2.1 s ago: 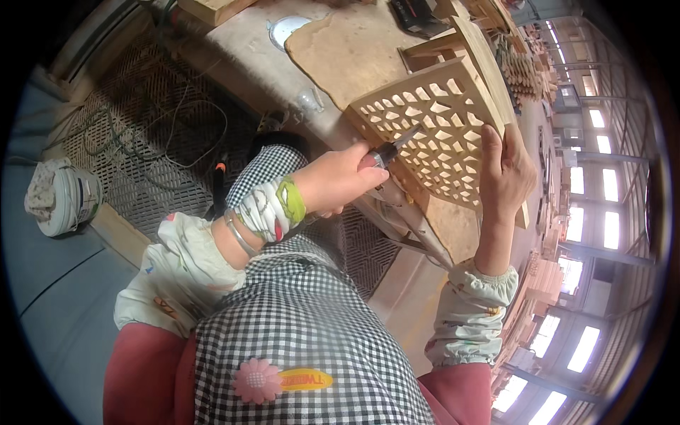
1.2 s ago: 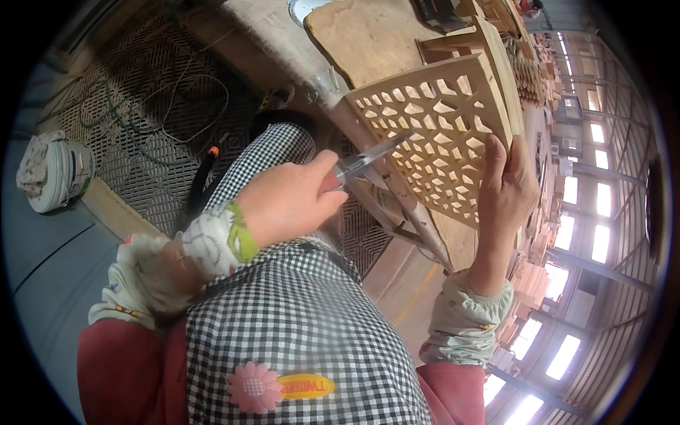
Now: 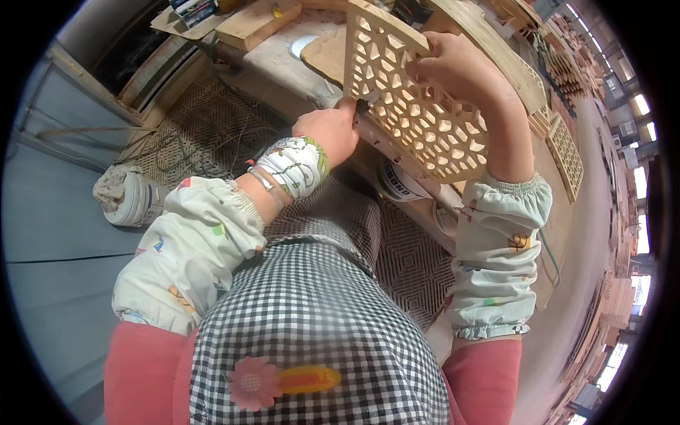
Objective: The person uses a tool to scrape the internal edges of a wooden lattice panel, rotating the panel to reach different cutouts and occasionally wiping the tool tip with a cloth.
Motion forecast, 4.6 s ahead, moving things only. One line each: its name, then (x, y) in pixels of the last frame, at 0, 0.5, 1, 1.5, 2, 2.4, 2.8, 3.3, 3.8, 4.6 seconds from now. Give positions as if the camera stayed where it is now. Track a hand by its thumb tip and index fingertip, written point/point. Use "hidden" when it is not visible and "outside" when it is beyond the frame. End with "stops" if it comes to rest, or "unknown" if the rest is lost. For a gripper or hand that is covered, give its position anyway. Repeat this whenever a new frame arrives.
wooden lattice panel: (416, 104) (408, 95) (400, 89) (413, 98) (410, 95) (406, 89) (403, 84) (404, 88) (398, 87) (405, 88)
red-handled air file tool: (348, 117) (352, 127) (354, 122) (342, 143) (321, 143) (332, 136) (342, 134) (345, 135) (320, 148) (329, 115)
left hand: (355, 128)/(342, 113) (358, 140)/(345, 124) (357, 136)/(344, 119) (347, 157)/(335, 143) (328, 148)/(323, 133) (339, 141)/(333, 123) (347, 129)/(353, 131) (354, 125)/(358, 135) (322, 149)/(326, 146) (335, 110)/(339, 121)
right hand: (414, 68)/(418, 64) (418, 70)/(425, 66) (415, 71)/(422, 67) (440, 84)/(439, 80) (431, 77)/(437, 74) (426, 79)/(434, 79) (426, 82)/(428, 82) (426, 83)/(433, 90) (412, 73)/(426, 81) (426, 78)/(436, 82)

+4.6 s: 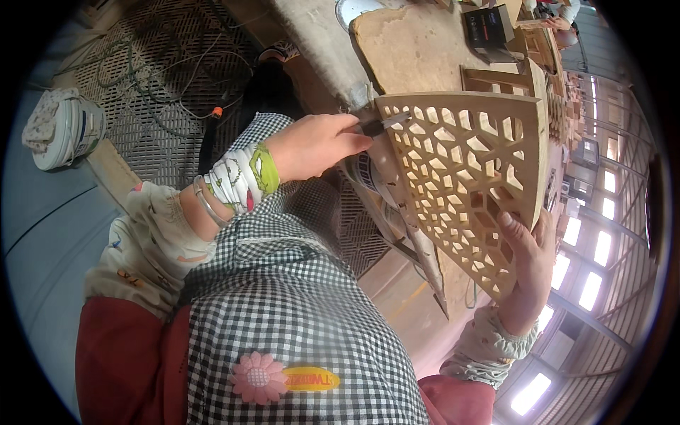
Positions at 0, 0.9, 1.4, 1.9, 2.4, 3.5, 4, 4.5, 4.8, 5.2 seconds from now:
red-handled air file tool: (353, 133) (350, 137) (347, 141) (340, 145) (330, 157) (355, 138) (353, 138) (349, 137) (310, 160) (330, 135)
left hand: (368, 139)/(360, 142) (365, 144)/(363, 139) (359, 150)/(351, 146) (351, 154)/(346, 142) (343, 170)/(327, 158) (369, 149)/(361, 135) (364, 151)/(356, 136) (355, 155)/(343, 133) (321, 169)/(309, 152) (339, 148)/(326, 135)

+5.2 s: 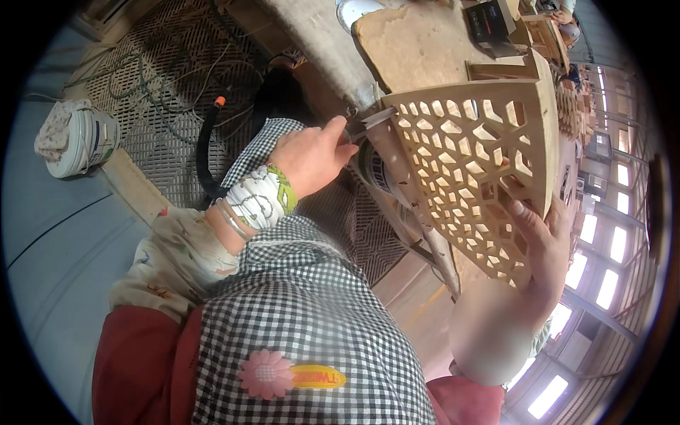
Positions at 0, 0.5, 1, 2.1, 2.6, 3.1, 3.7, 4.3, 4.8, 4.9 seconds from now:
red-handled air file tool: (340, 136) (327, 154) (340, 138) (341, 137) (366, 131) (330, 165) (371, 146) (327, 168) (358, 131) (367, 126)
left hand: (349, 148)/(336, 136) (348, 135)/(350, 155) (352, 148)/(339, 142) (358, 142)/(343, 155) (375, 138)/(366, 126) (345, 174)/(330, 161) (387, 160)/(378, 141) (345, 174)/(335, 171) (371, 147)/(361, 117) (383, 142)/(373, 118)

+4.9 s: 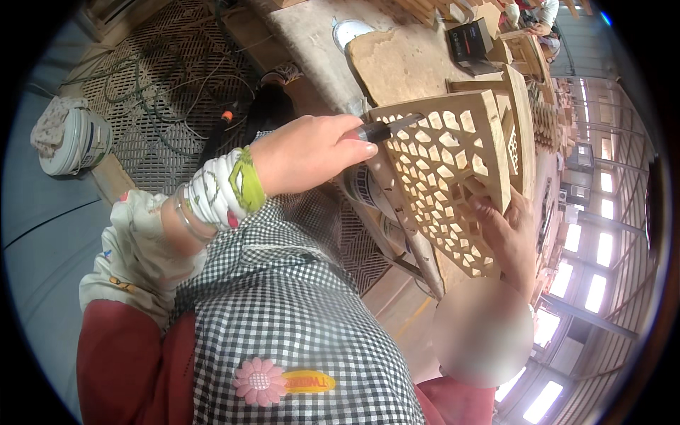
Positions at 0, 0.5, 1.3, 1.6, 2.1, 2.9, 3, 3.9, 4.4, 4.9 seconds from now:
wooden lattice panel: (444, 177) (443, 179) (445, 180) (446, 182) (449, 183) (446, 180) (447, 176) (452, 188) (462, 179) (469, 183)
red-handled air file tool: (353, 136) (315, 170) (341, 166) (344, 172) (359, 153) (340, 152) (339, 151) (364, 128) (334, 154) (356, 149)
left hand: (366, 149)/(358, 129) (339, 157)/(327, 179) (363, 142)/(365, 169) (365, 142)/(370, 176) (371, 156)/(372, 155) (345, 167)/(333, 142) (342, 168)/(332, 142) (358, 151)/(344, 127) (343, 177)/(317, 148) (362, 175)/(337, 144)
right hand: (473, 201)/(471, 191) (476, 200)/(471, 188) (475, 201)/(471, 195) (479, 208)/(476, 193) (484, 208)/(481, 193) (480, 192)/(478, 179) (480, 189)/(480, 177) (478, 169)/(492, 177) (498, 178)/(510, 193) (486, 194)/(495, 211)

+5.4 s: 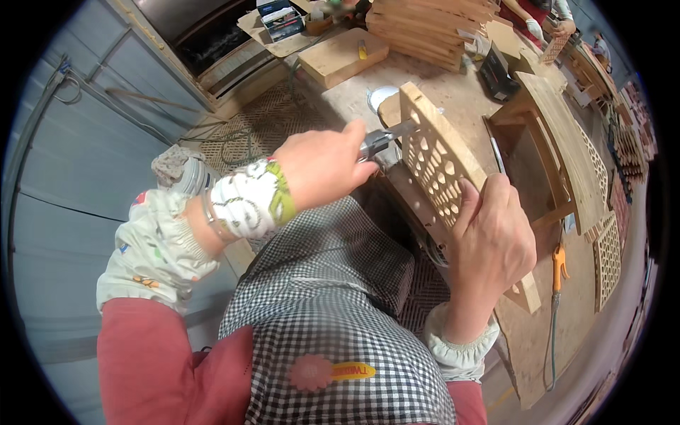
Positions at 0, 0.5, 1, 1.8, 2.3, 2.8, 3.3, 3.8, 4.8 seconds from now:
wooden lattice panel: (438, 170) (446, 175) (431, 185) (423, 188) (429, 184) (430, 178) (419, 175) (420, 149) (403, 139)
red-handled air file tool: (361, 151) (363, 163) (330, 185) (351, 155) (367, 154) (331, 187) (334, 199) (338, 157) (350, 125)
left hand: (367, 168)/(345, 146) (369, 182)/(347, 157) (331, 205)/(312, 181) (354, 174)/(332, 152) (366, 179)/(343, 157) (330, 212)/(312, 187) (330, 225)/(316, 196) (343, 179)/(335, 147) (348, 150)/(326, 127)
right hand: (467, 185)/(486, 198) (477, 179)/(495, 197) (469, 188)/(487, 213) (450, 194)/(468, 224) (459, 187)/(478, 217) (469, 153)/(486, 190) (449, 190)/(465, 216) (454, 171)/(464, 177) (432, 136)/(443, 142)

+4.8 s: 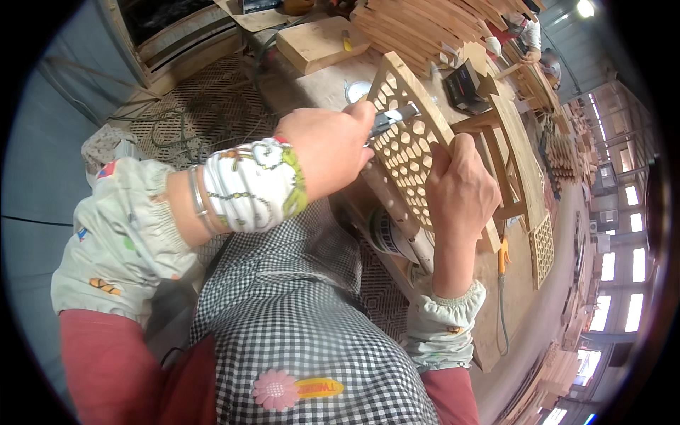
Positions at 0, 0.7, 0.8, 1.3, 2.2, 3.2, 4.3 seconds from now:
red-handled air file tool: (372, 127) (358, 123) (369, 120) (320, 181) (368, 151) (383, 139) (367, 137)
left hand: (364, 152)/(346, 125) (360, 145)/(341, 115) (366, 145)/(346, 115) (328, 202)/(311, 178) (364, 173)/(345, 149) (375, 162)/(358, 140) (360, 159)/(342, 134)
right hand: (443, 151)/(455, 159) (443, 148)/(456, 156) (449, 147)/(459, 155) (460, 157)/(473, 181) (452, 159)/(469, 189) (458, 158)/(473, 185) (450, 163)/(466, 189)

